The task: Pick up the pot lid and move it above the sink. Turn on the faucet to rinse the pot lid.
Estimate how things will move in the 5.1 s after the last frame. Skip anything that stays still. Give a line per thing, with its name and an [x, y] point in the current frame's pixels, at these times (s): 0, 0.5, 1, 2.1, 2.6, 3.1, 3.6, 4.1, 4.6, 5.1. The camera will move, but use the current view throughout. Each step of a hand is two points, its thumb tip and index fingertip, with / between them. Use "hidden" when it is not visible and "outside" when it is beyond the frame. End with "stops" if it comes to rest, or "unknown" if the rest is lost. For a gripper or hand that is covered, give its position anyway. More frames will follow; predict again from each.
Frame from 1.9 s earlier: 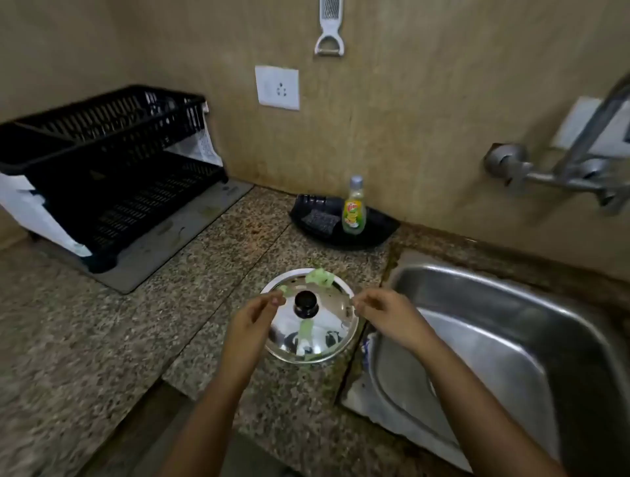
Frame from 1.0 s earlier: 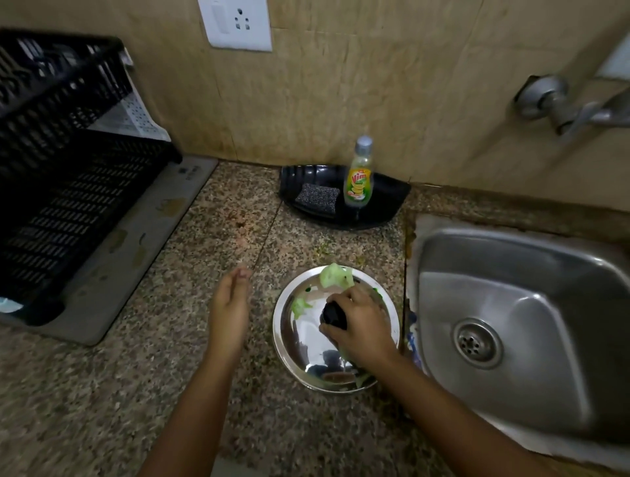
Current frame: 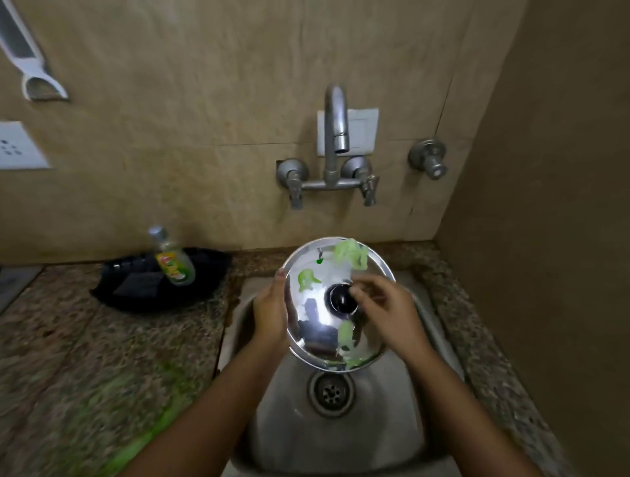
steel pot lid with black knob: [338, 304] [330, 276] [335, 285] [340, 286] [333, 271] [320, 272] [329, 270] [345, 269] [352, 288] [349, 300]
left hand: [287, 266]/[301, 285] [273, 242]/[285, 256] [278, 248]/[292, 261] [289, 250]/[304, 263] [278, 253]/[294, 265] [265, 256]/[282, 269] [276, 257]/[297, 269] [295, 248]/[313, 258] [301, 247]/[315, 258] [303, 250]/[313, 261]
right hand: [351, 291]/[349, 281] [369, 189]/[373, 189] [376, 174]/[363, 197] [313, 277]/[313, 250] [320, 313]/[304, 289] [334, 295]/[332, 264] [336, 298]/[326, 273] [349, 228]/[347, 238] [305, 250]/[308, 245] [306, 254]/[306, 247]

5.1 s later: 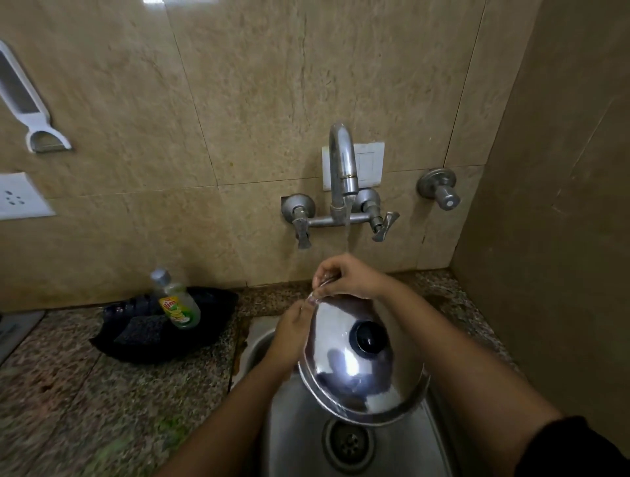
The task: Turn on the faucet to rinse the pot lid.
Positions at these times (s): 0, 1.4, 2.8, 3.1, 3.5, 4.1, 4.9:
steel pot lid with black knob: [364, 352] [329, 352] [358, 342] [344, 337] [336, 341] [340, 340] [368, 359]
left hand: [312, 295]/[323, 305] [267, 342]/[292, 380] [290, 312]/[314, 323] [283, 305]/[309, 318] [277, 316]/[303, 328] [280, 311]/[306, 322] [335, 342]/[332, 331]
right hand: [315, 297]/[314, 290] [353, 321]/[347, 309] [308, 336]/[311, 300] [359, 333]/[363, 295] [356, 369]/[350, 329] [374, 349]/[375, 308] [315, 308]/[301, 297]

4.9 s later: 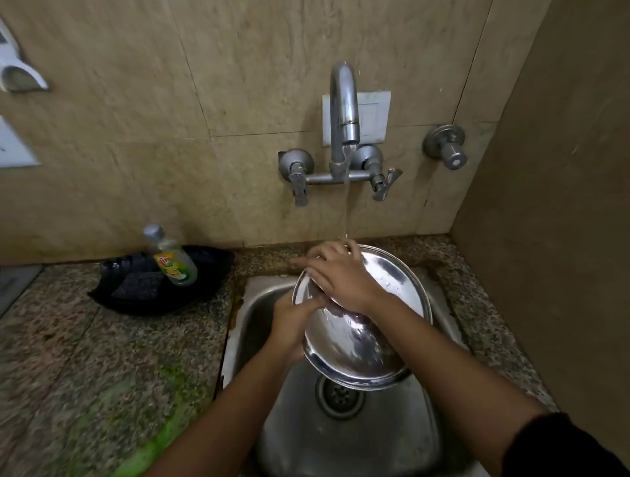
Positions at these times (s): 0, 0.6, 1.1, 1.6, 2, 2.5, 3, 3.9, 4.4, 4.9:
steel pot lid with black knob: [361, 317] [343, 303] [343, 291] [339, 286] [331, 294] [329, 281] [335, 281] [338, 284] [335, 286] [334, 278]
left hand: [329, 300]/[326, 290] [323, 270]/[322, 262] [327, 255]/[326, 246] [311, 258]/[311, 250] [327, 249]/[322, 251] [314, 239]/[314, 237] [320, 233]/[321, 247] [319, 227]/[319, 249] [316, 229]/[321, 252] [303, 227]/[309, 234]
right hand: [310, 266]/[296, 256] [307, 245]/[329, 247] [300, 239]/[332, 240] [318, 224]/[331, 235] [309, 237]/[321, 241] [319, 219]/[311, 216] [328, 219]/[323, 220] [330, 224]/[327, 221] [330, 227]/[328, 225] [344, 218]/[345, 213]

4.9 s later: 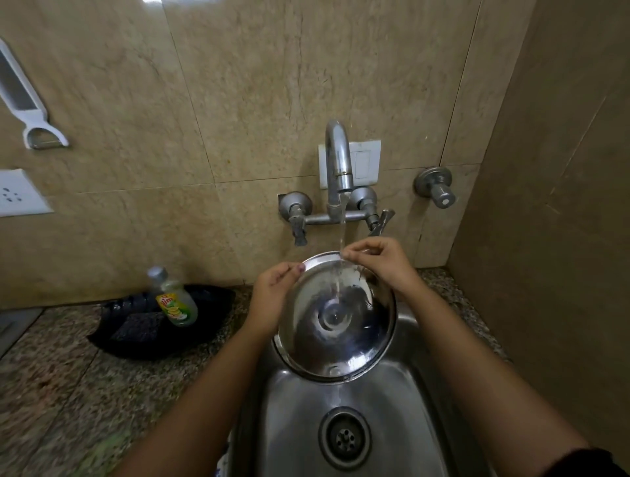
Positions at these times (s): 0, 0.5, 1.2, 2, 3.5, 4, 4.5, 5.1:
steel pot lid with black knob: [335, 317] [341, 327] [360, 319] [324, 318] [336, 329] [329, 320] [329, 306] [341, 307]
left hand: [303, 267]/[310, 273] [301, 274]/[305, 281] [298, 291]/[311, 290] [273, 291]/[283, 298] [318, 276]/[314, 296] [302, 274]/[301, 292] [286, 274]/[289, 284] [300, 266]/[301, 287]
right hand: [342, 257]/[343, 253] [346, 262]/[347, 259] [304, 297]/[305, 263] [322, 382]/[303, 342] [316, 273]/[307, 263] [333, 261]/[333, 261] [366, 262]/[359, 253] [374, 232]/[384, 220]

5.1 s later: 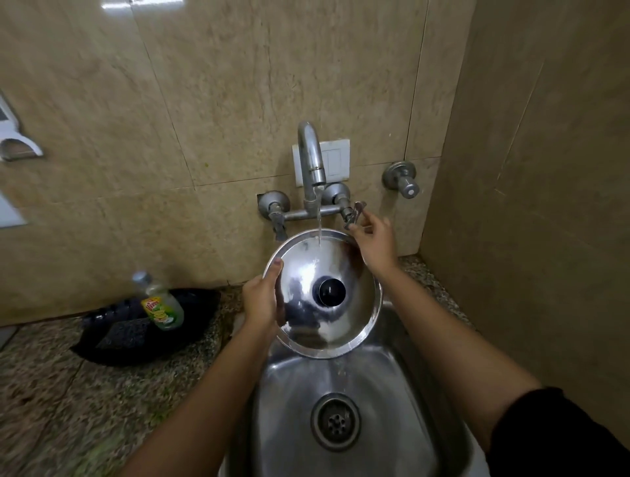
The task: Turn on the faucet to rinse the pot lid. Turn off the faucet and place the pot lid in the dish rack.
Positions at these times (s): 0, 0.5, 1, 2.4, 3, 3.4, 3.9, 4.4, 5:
steel pot lid with black knob: [323, 293] [316, 302] [313, 304] [299, 293] [317, 340] [308, 324] [212, 320] outside outside
left hand: [283, 258]/[285, 278] [274, 265]/[274, 292] [258, 280]/[269, 293] [257, 336]/[291, 339] [261, 337]/[259, 315] [259, 351]/[258, 327] [167, 334]/[192, 329] outside outside
right hand: [348, 223]/[357, 212] [354, 218]/[356, 209] [364, 267]/[354, 274] [356, 270]/[351, 264] [369, 295]/[351, 286] [335, 295]/[328, 282] [255, 298]/[241, 301] outside outside

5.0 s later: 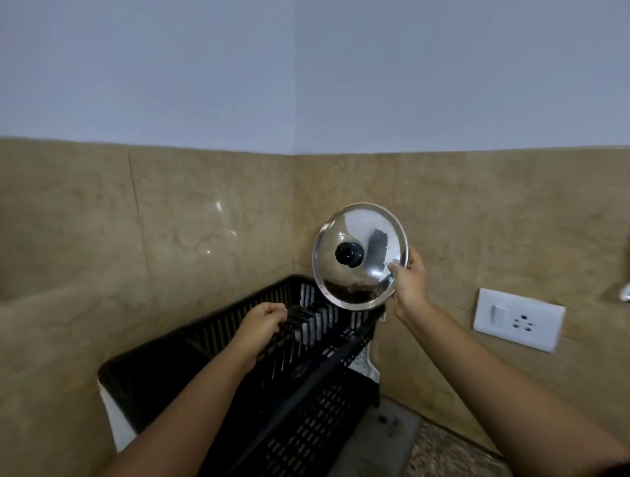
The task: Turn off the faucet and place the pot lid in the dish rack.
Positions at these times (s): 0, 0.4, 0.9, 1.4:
steel pot lid with black knob: [360, 256] [326, 271] [323, 290] [324, 292]
right hand: [388, 270]/[389, 245] [354, 276]/[352, 252] [351, 287]/[351, 267] [353, 289]/[354, 273]

